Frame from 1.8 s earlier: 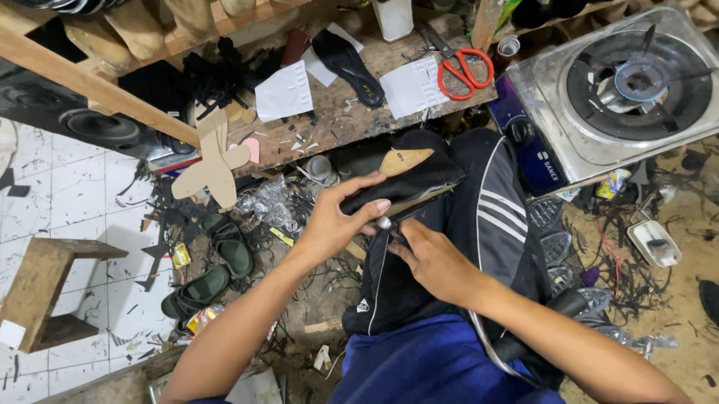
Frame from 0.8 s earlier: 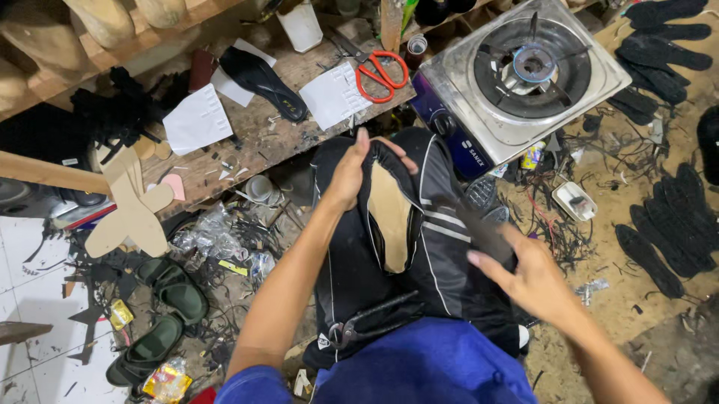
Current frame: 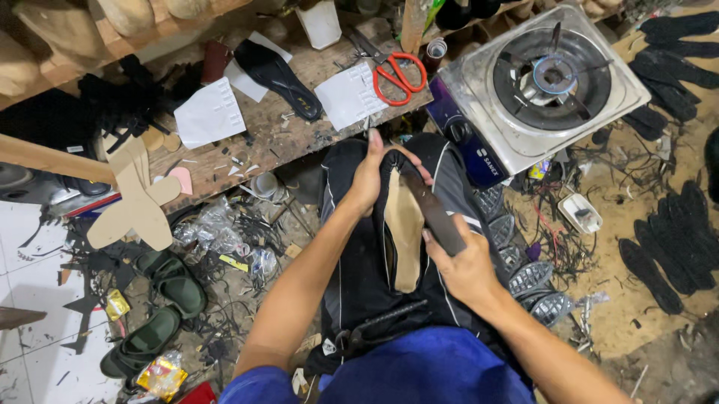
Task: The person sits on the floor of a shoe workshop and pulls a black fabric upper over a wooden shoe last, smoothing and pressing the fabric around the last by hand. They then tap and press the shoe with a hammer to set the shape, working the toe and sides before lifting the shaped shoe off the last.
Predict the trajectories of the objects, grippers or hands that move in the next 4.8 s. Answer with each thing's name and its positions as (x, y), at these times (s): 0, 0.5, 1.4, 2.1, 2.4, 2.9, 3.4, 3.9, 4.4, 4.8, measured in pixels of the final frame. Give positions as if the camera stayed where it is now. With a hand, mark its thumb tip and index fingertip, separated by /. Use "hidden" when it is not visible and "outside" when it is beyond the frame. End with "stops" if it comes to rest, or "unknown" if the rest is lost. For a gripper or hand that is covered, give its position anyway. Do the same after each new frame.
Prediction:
wooden shoe last with black fabric upper: (402, 224) (401, 235) (401, 258) (401, 262) (399, 258) (402, 256) (400, 264) (402, 272) (431, 282) (449, 281)
cobbler's hammer with black handle: (443, 227) (479, 233) (430, 261) (454, 278) (465, 271) (475, 335) (419, 281) (451, 352) outside outside
left hand: (370, 130)/(418, 161) (371, 141)/(418, 166) (379, 156)/(415, 182) (378, 169)/(412, 190) (375, 170)/(408, 190) (375, 159)/(417, 195) (372, 159)/(412, 178) (400, 222)/(405, 209) (407, 256)/(429, 204) (404, 241)/(434, 174)
right hand: (430, 240)/(441, 230) (452, 228)/(451, 219) (420, 252)/(428, 238) (444, 271)/(446, 273) (458, 258)/(454, 275) (467, 289)/(463, 280) (428, 263)/(436, 245) (459, 318)/(461, 298) (479, 298)/(477, 246) (483, 328)/(428, 286)

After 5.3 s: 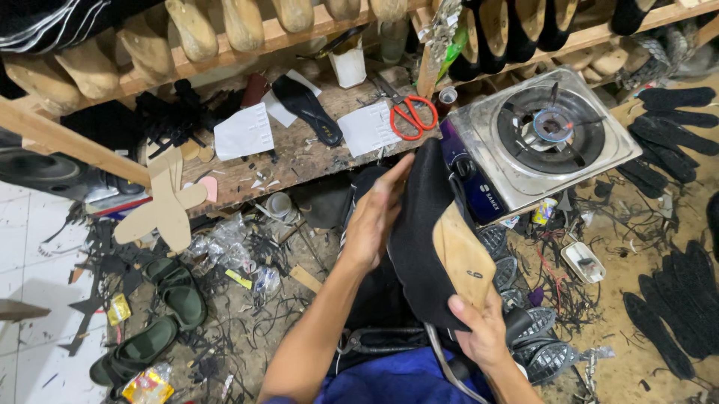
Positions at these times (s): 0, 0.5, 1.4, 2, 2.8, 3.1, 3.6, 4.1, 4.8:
wooden shoe last with black fabric upper: (440, 238) (431, 222) (406, 256) (402, 266) (413, 283) (413, 288) (427, 260) (445, 251) (427, 215)
left hand: (380, 186)/(407, 166) (399, 224)/(400, 197) (377, 211)/(398, 171) (399, 245)/(398, 204) (415, 261)/(416, 223) (413, 265)/(414, 223) (412, 216)/(415, 156) (411, 201)/(417, 156) (417, 249)/(405, 211)
right hand: (455, 300)/(455, 261) (427, 286)/(460, 242) (451, 267)/(434, 243) (420, 228)/(399, 211) (424, 251)/(417, 238) (418, 251)/(415, 237) (475, 305)/(412, 278) (471, 300)/(441, 257) (419, 288)/(449, 251)

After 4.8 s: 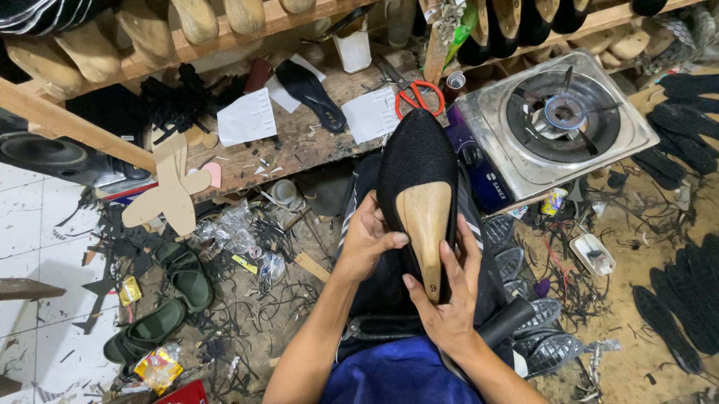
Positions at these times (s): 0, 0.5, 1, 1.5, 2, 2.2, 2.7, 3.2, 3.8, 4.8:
wooden shoe last with black fabric upper: (419, 202) (413, 203) (407, 232) (393, 243) (389, 241) (388, 247) (393, 247) (391, 225) (371, 238) (407, 237)
left hand: (408, 237)/(398, 197) (397, 229)/(397, 193) (374, 239)/(392, 240) (399, 252)/(392, 187) (394, 235)/(389, 191) (392, 238)/(388, 192) (395, 242)/(386, 191) (394, 256)/(385, 199) (387, 267)/(367, 198) (423, 234)/(430, 192)
right hand: (409, 276)/(439, 239) (398, 282)/(429, 236) (431, 292)/(423, 269) (397, 244)/(400, 196) (394, 234)/(401, 189) (424, 237)/(403, 192) (429, 255)/(410, 206) (397, 259)/(407, 205) (392, 278)/(392, 243) (436, 221)/(424, 206)

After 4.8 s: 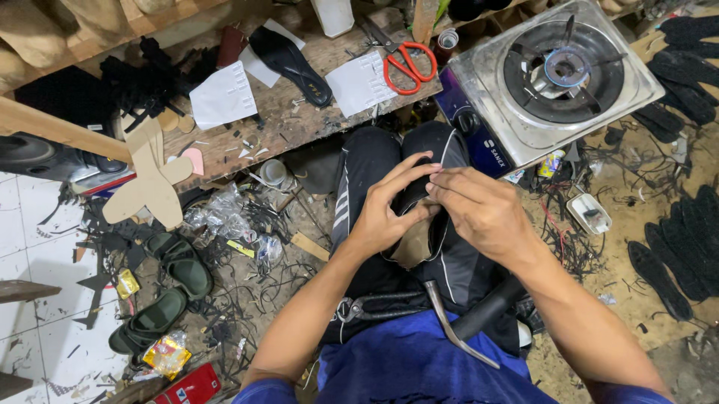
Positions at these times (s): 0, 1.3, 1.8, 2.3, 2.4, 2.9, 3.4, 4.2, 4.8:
wooden shoe last with black fabric upper: (413, 219) (399, 232) (386, 196) (371, 204) (370, 204) (376, 206) (410, 152) (388, 161) (387, 155)
metal lasting pincers: (382, 306) (382, 306) (382, 306) (382, 306) (382, 306) (382, 306) (382, 306) (387, 256) (403, 206)
left hand: (429, 214)/(435, 168) (411, 219)/(400, 163) (401, 211)/(369, 151) (385, 229)/(340, 171) (385, 230)/(342, 172) (384, 231)/(362, 182) (386, 186)/(380, 134) (367, 183)/(361, 156) (371, 190)/(368, 163)
right hand: (444, 201)/(431, 186) (394, 196)/(379, 163) (401, 228)/(411, 155) (381, 241)/(408, 195) (383, 242)/(404, 203) (398, 237)/(406, 213) (442, 179)/(474, 145) (380, 264)/(390, 257) (400, 226)/(406, 222)

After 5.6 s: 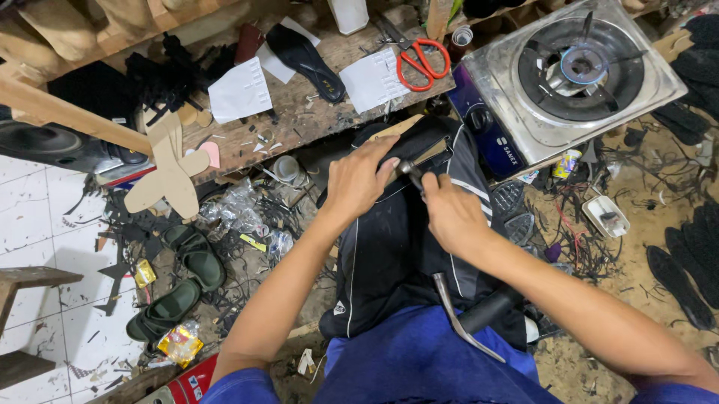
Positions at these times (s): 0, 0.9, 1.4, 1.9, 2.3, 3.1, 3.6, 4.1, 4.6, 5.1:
wooden shoe last with black fabric upper: (407, 146) (416, 147) (404, 165) (389, 164) (391, 164) (396, 162) (403, 157) (408, 154) (415, 150) (415, 160)
metal lasting pincers: (419, 185) (445, 196) (410, 231) (388, 219) (384, 218) (391, 215) (396, 210) (403, 203) (421, 200) (410, 303)
left hand: (396, 162)/(393, 137) (426, 147)/(426, 111) (375, 218)/(375, 173) (363, 216)/(366, 171) (359, 214)/(366, 169) (363, 202)/(366, 169) (375, 193)/(374, 160) (387, 185)/(383, 150) (399, 175)/(397, 141) (420, 150)/(426, 117)
right hand: (432, 201)/(432, 187) (450, 218)/(455, 207) (402, 250)/(391, 240) (408, 234)/(399, 219) (404, 235)/(400, 224) (407, 230)/(405, 220) (410, 228)/(409, 217) (421, 218)/(421, 208) (414, 221)/(419, 222) (418, 320)/(408, 299)

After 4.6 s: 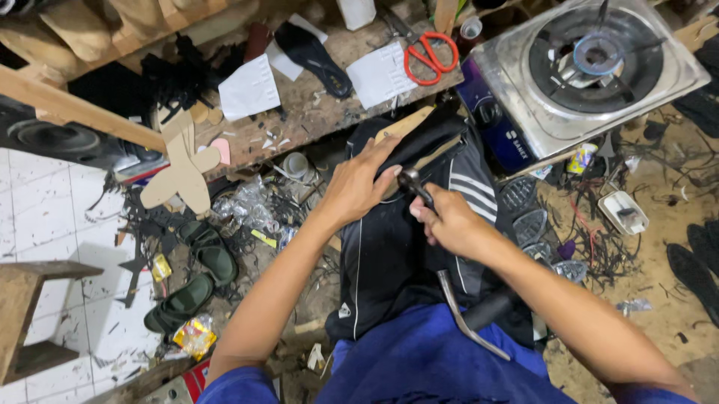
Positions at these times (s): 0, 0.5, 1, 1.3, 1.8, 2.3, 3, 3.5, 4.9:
wooden shoe last with black fabric upper: (413, 146) (415, 156) (428, 148) (444, 172) (423, 135) (415, 184) (400, 170) (403, 173) (413, 128)
metal lasting pincers: (422, 195) (411, 298) (429, 300) stops
left hand: (397, 170)/(396, 137) (419, 146)/(426, 113) (449, 127)/(452, 92) (445, 139)/(440, 105) (417, 173)/(396, 86) (368, 165)/(412, 157) (328, 141)/(369, 123) (330, 146)/(331, 132) (411, 186)/(402, 143)
right hand: (414, 216)/(419, 217) (416, 315)/(408, 294) (426, 263)/(416, 241) (442, 194)/(469, 147) (433, 178)/(446, 115) (424, 208)/(430, 162) (429, 223)/(443, 187) (469, 197)/(449, 175) (446, 212)/(468, 181)

